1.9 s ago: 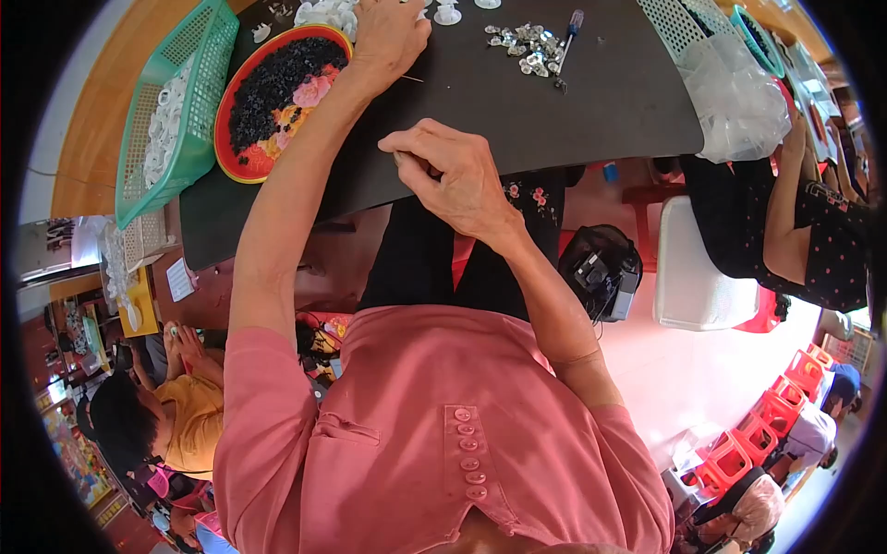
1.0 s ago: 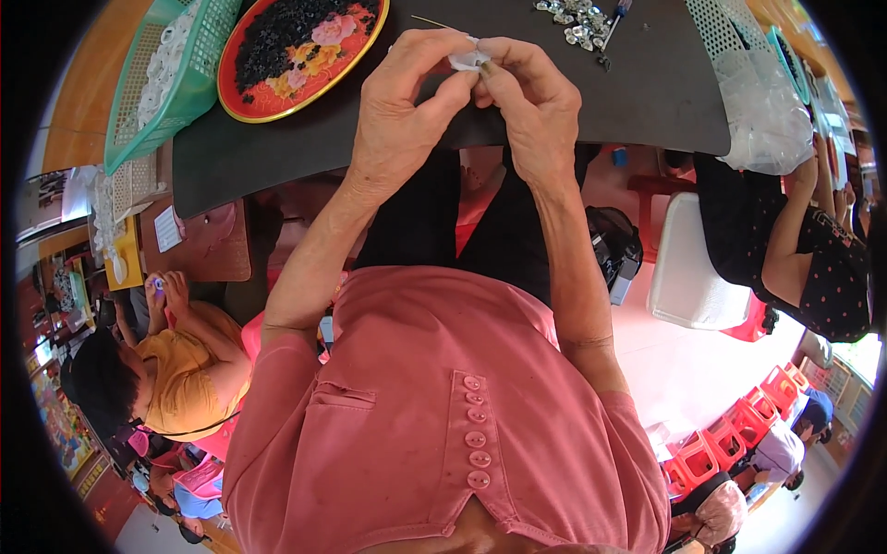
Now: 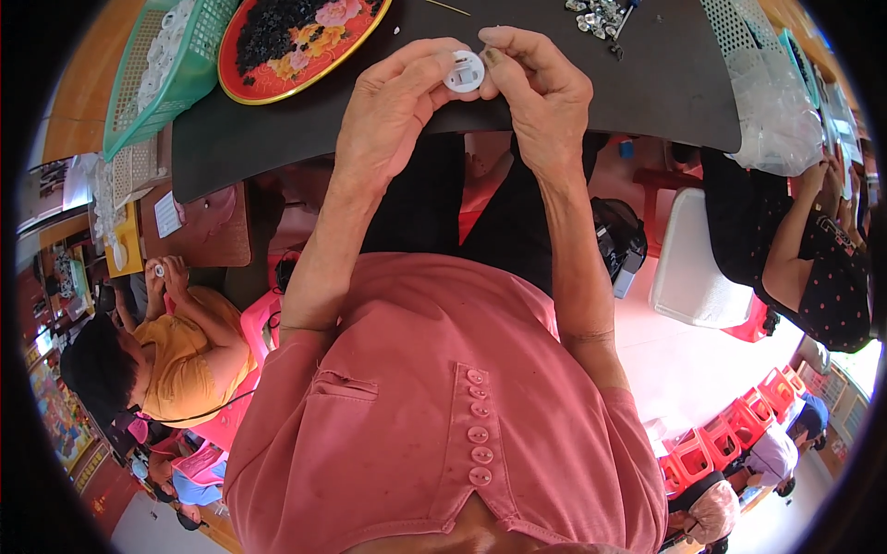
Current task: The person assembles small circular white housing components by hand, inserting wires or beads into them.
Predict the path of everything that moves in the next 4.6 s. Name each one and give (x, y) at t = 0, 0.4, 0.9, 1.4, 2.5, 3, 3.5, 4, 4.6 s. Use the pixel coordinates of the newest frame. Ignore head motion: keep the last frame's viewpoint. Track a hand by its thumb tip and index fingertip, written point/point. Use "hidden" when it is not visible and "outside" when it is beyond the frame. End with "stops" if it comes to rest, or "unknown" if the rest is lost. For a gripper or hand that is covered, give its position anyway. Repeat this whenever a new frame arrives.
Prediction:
white round plastic housing: (464, 71) (463, 52) (461, 60) (465, 70) (458, 61) (463, 60) (469, 73) stops
left hand: (439, 54)/(464, 45) (441, 43)/(455, 28) (426, 43)/(458, 41) (432, 52)/(462, 50) (417, 50)/(454, 43) (422, 51)/(456, 39) (425, 57)/(465, 47) (432, 55)/(468, 47) (441, 63)/(469, 55)
right hand: (490, 57)/(485, 38) (468, 63)/(471, 39) (484, 59)/(483, 38) (489, 57)/(485, 38) (501, 50)/(492, 34) (503, 53)/(495, 35) (503, 56)/(491, 36) (503, 56)/(493, 35) (594, 2)/outside

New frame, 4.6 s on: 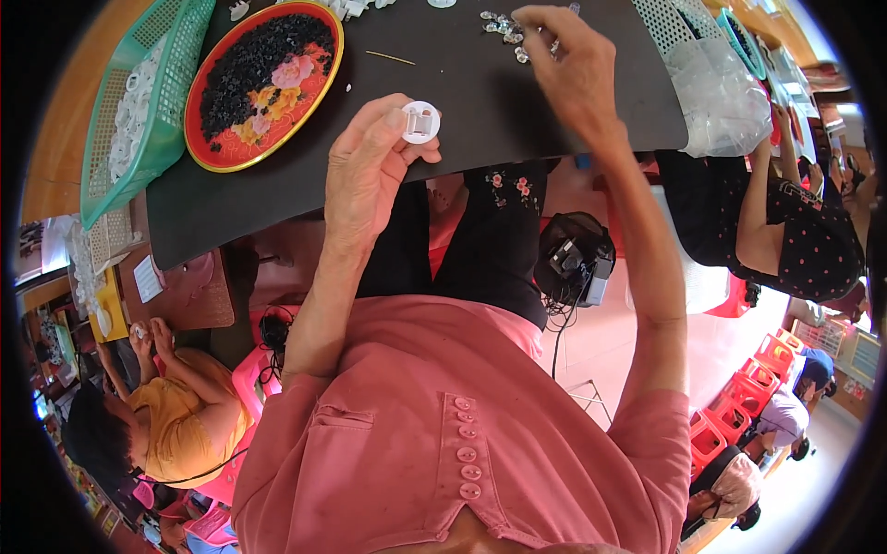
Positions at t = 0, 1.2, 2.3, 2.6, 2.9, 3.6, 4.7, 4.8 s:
left hand: (393, 117)/(417, 104) (397, 116)/(421, 104) (400, 102)/(421, 93) (393, 101)/(415, 92) (397, 101)/(422, 95) (407, 104)/(432, 95) (399, 105)/(427, 107) (402, 107)/(430, 113)
right hand: (529, 32)/(525, 19) (470, 14)/(476, 16) (444, 113)/(437, 103) (433, 115)/(428, 102) (432, 116)/(428, 105) (445, 132)/(443, 118) (440, 131)/(450, 111) (442, 139)/(449, 121)

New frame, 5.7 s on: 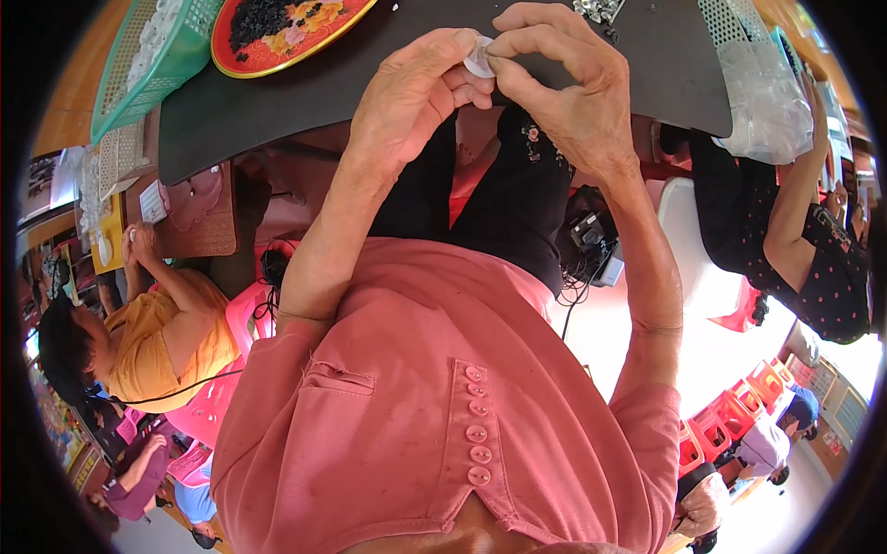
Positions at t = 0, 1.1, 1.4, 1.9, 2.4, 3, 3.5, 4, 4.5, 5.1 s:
white round plastic housing: (480, 57) (483, 68) (487, 59) (484, 62) (493, 69) (485, 71) (496, 70) (487, 80) (494, 103) (477, 118)
small silver metal contact: (484, 50) (488, 54) (489, 55) (491, 59) (493, 62) (493, 66) (493, 68) (495, 85) (496, 102) hidden
left hand: (453, 34)/(483, 39) (466, 42)/(495, 44) (458, 36)/(492, 43) (460, 38)/(492, 47) (466, 39)/(496, 56) (465, 40)/(502, 53) (465, 44)/(497, 57) (457, 45)/(493, 61) (468, 68)/(504, 88) (452, 80)/(485, 93)
right hand: (498, 67)/(508, 51) (497, 67)/(509, 54) (506, 68)/(501, 52) (508, 77)/(498, 60) (499, 72)/(505, 48) (502, 72)/(498, 51) (515, 69)/(507, 41) (515, 80)/(486, 54) (523, 98)/(505, 69) (501, 109)/(472, 91)

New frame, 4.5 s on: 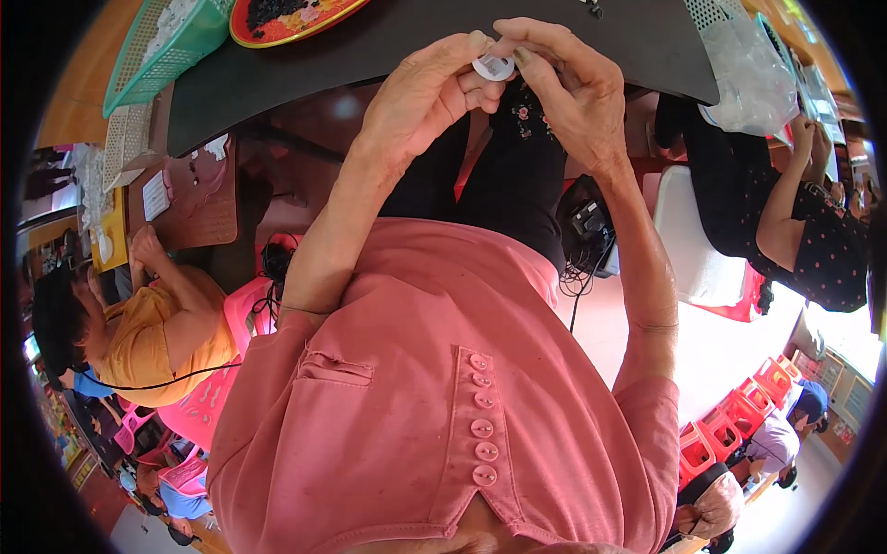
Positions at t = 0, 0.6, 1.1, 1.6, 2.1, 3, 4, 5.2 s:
white round plastic housing: (493, 64) (478, 78) (483, 58) (483, 59) (485, 60) (475, 51) (466, 44) (409, 35)
left hand: (469, 34)/(502, 53) (455, 46)/(485, 59) (463, 42)/(495, 54) (452, 40)/(494, 53) (452, 33)/(490, 46) (448, 25)/(483, 37) (448, 29)/(474, 32) (392, 26)/(423, 28)
right hand: (519, 58)/(502, 32) (500, 69)/(473, 51) (507, 65)/(485, 41) (519, 63)/(493, 36) (514, 64)/(491, 33) (498, 52)/(467, 24) (493, 35)/outside outside

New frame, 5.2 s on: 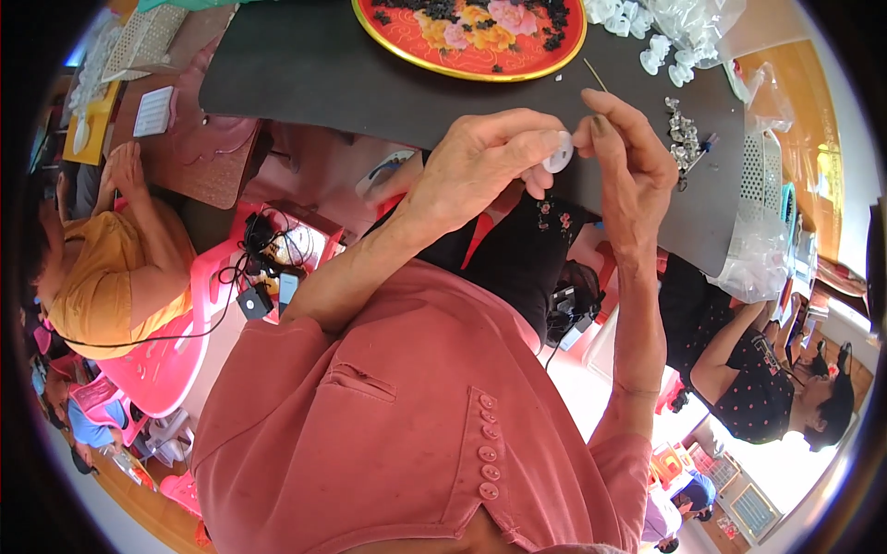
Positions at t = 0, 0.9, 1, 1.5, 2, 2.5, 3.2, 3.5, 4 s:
white round plastic housing: (557, 151) (543, 149) (543, 149) (542, 145) (539, 149) (535, 131) (597, 176) (608, 187) (607, 197)
small silver metal contact: hidden hidden hidden hidden hidden hidden (595, 175) (607, 186) (606, 195)
small black plastic insert: hidden hidden hidden hidden (481, 32) (530, 75) (612, 172) (618, 178) (620, 192)
left hand: (553, 138)/(567, 145) (535, 134)/(553, 139) (537, 135)/(552, 138) (533, 130)/(552, 136) (528, 133)/(547, 138) (516, 112)/(541, 116) (586, 142)/(602, 167) (600, 151)/(607, 180) (608, 161)/(608, 189)
right hand: (595, 124)/(586, 95) (504, 27)/(502, 19) (504, 26)/(501, 20) (504, 27)/(511, 27) (499, 34)/(493, 22) (510, 29)/(504, 16) (620, 176)/(625, 168) (627, 185)/(632, 177) (631, 198)/(633, 193)

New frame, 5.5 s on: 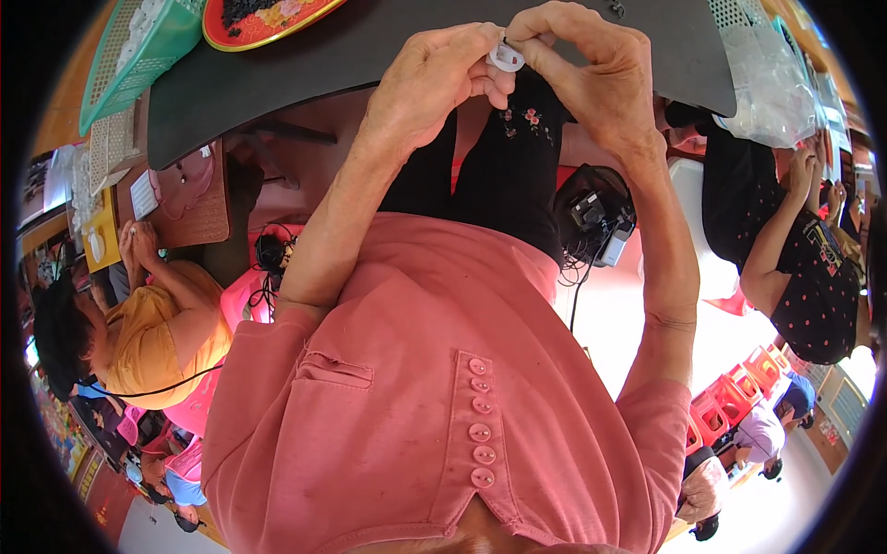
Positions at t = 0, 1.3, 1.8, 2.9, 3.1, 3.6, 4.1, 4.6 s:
white round plastic housing: (504, 55) (505, 50) (507, 56) (508, 59) (516, 61) (513, 74) (517, 77) (513, 62)
small black plastic insert: (506, 37) (504, 35) hidden (511, 52) (521, 56) (519, 68) (520, 73) (518, 58)
left hand: (488, 29)/(513, 60) (489, 21)/(517, 57) (492, 31)/(517, 64) (497, 33)/(524, 55) (502, 39)/(526, 56) (499, 54)/(519, 70) (505, 56)/(522, 71) (496, 45)/(520, 52)
right hand: (527, 38)/(523, 31) (524, 39)/(523, 32) (540, 62)/(514, 27) (541, 87)/(528, 45) (544, 78)/(562, 44) (534, 85)/(510, 37) (531, 86)/(510, 37) (534, 76)/(527, 36)

